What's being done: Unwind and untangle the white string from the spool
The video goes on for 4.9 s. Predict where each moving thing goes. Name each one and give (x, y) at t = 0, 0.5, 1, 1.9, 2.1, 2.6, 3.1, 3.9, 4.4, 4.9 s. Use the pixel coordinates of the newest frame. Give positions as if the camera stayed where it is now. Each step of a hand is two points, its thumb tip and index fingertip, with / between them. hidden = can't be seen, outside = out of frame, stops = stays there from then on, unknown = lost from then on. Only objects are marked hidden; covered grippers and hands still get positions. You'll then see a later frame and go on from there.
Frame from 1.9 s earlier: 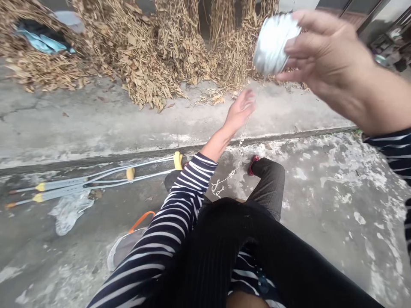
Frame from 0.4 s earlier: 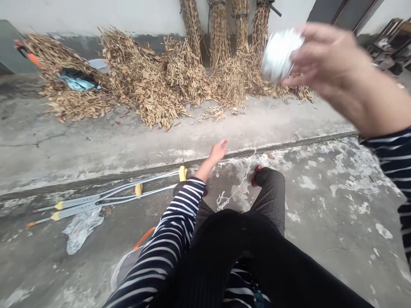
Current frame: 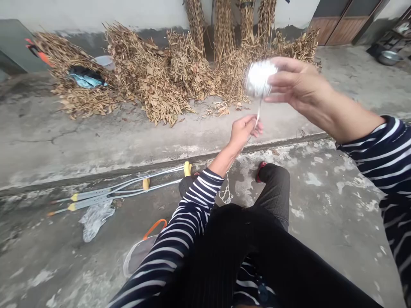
spool of white string: (261, 79) (291, 54) (245, 109) (245, 127) (241, 134) (232, 139) (236, 132) (272, 75) (274, 73) (276, 70)
loose tangled white string: (227, 184) (230, 171) (239, 171) (227, 173) (223, 171) (226, 175) (222, 178) (235, 168) (225, 152) (232, 168)
left hand: (259, 116)/(260, 120) (234, 172)/(232, 175) (251, 121)/(246, 115) (237, 139)/(238, 146) (235, 128)/(233, 133) (232, 118)/(232, 119) (235, 135)/(235, 137) (239, 164)/(239, 169) (225, 136)/(227, 138) (235, 142)/(235, 139)
right hand: (265, 82)/(268, 63) (292, 60)/(300, 41) (249, 110)/(248, 95) (245, 136)/(245, 119) (241, 143)/(239, 127) (239, 144)/(231, 130) (239, 138)/(234, 119) (274, 83)/(282, 66) unknown

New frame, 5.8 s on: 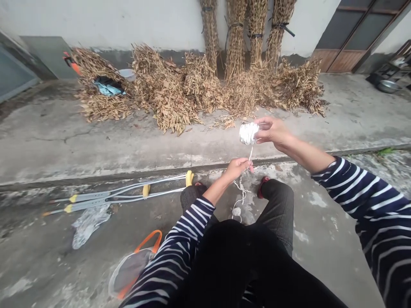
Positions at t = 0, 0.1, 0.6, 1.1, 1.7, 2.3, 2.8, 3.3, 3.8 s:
spool of white string: (250, 133) (253, 133) (248, 149) (240, 159) (239, 155) (243, 153) (250, 147) (248, 157) (241, 163)
loose tangled white string: (242, 186) (243, 186) (233, 192) (226, 191) (238, 188) (235, 192) (234, 195) (230, 193) (229, 188)
left hand: (254, 161)/(253, 167) (254, 167)/(251, 173) (240, 151)/(238, 160) (241, 135)/(238, 141) (241, 143)/(240, 147) (246, 168)/(245, 173) (238, 175)/(238, 181) (243, 152)/(242, 160) (244, 148)/(234, 153)
right hand: (252, 138)/(254, 125) (254, 139)/(258, 126) (248, 156)/(251, 143) (243, 167)/(241, 151) (244, 161)/(244, 142) (246, 155)/(245, 145) (253, 154)/(251, 141) (250, 164)/(242, 151) (248, 170)/(242, 155)

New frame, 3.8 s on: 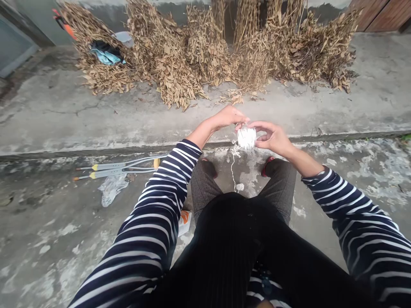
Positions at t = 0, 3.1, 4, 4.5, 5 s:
spool of white string: (247, 138) (303, 73) hidden hidden (360, 25)
loose tangled white string: (234, 163) (245, 156) (230, 159) (235, 153) (251, 166)
left hand: (251, 122)/(240, 127) (266, 113)/(267, 103) (237, 152)/(234, 160) (235, 143)/(236, 146) (249, 129)/(250, 119)
right hand: (254, 145)/(248, 129) (307, 80)/(304, 63) unknown

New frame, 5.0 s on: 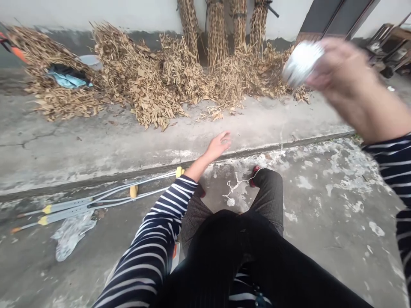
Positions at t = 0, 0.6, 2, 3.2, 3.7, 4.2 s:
spool of white string: (303, 63) (264, 113) (242, 148) hidden hidden (261, 72)
loose tangled white string: (238, 183) (238, 180) (235, 191) (225, 180) (216, 179) (233, 195)
left hand: (231, 144)/(231, 135) (253, 158)/(250, 164) (243, 162)/(241, 168) (234, 161)/(232, 163) (218, 168)/(215, 173) (239, 111)/(239, 103)
right hand: (297, 71)/(294, 63) (268, 119)/(268, 104) (244, 154)/(240, 138) unknown

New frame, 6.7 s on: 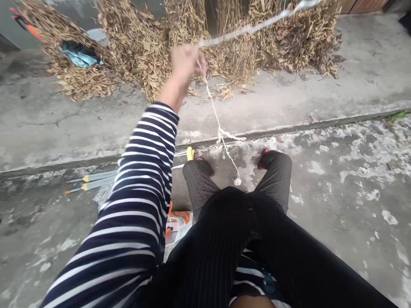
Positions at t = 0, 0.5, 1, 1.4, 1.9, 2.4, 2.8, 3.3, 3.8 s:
spool of white string: hidden hidden outside (257, 86) (264, 82) (345, 18) (261, 81) (306, 68) outside
loose tangled white string: (220, 130) (233, 132) (250, 135) (230, 153) (229, 158) (234, 141) (260, 108) (226, 151) (210, 147)

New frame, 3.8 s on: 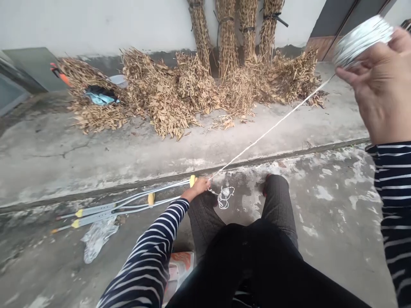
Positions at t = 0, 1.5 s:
spool of white string: (363, 43) (277, 119)
loose tangled white string: (220, 184) (235, 187)
right hand: (343, 61)/(370, 37) (278, 128)/(280, 110)

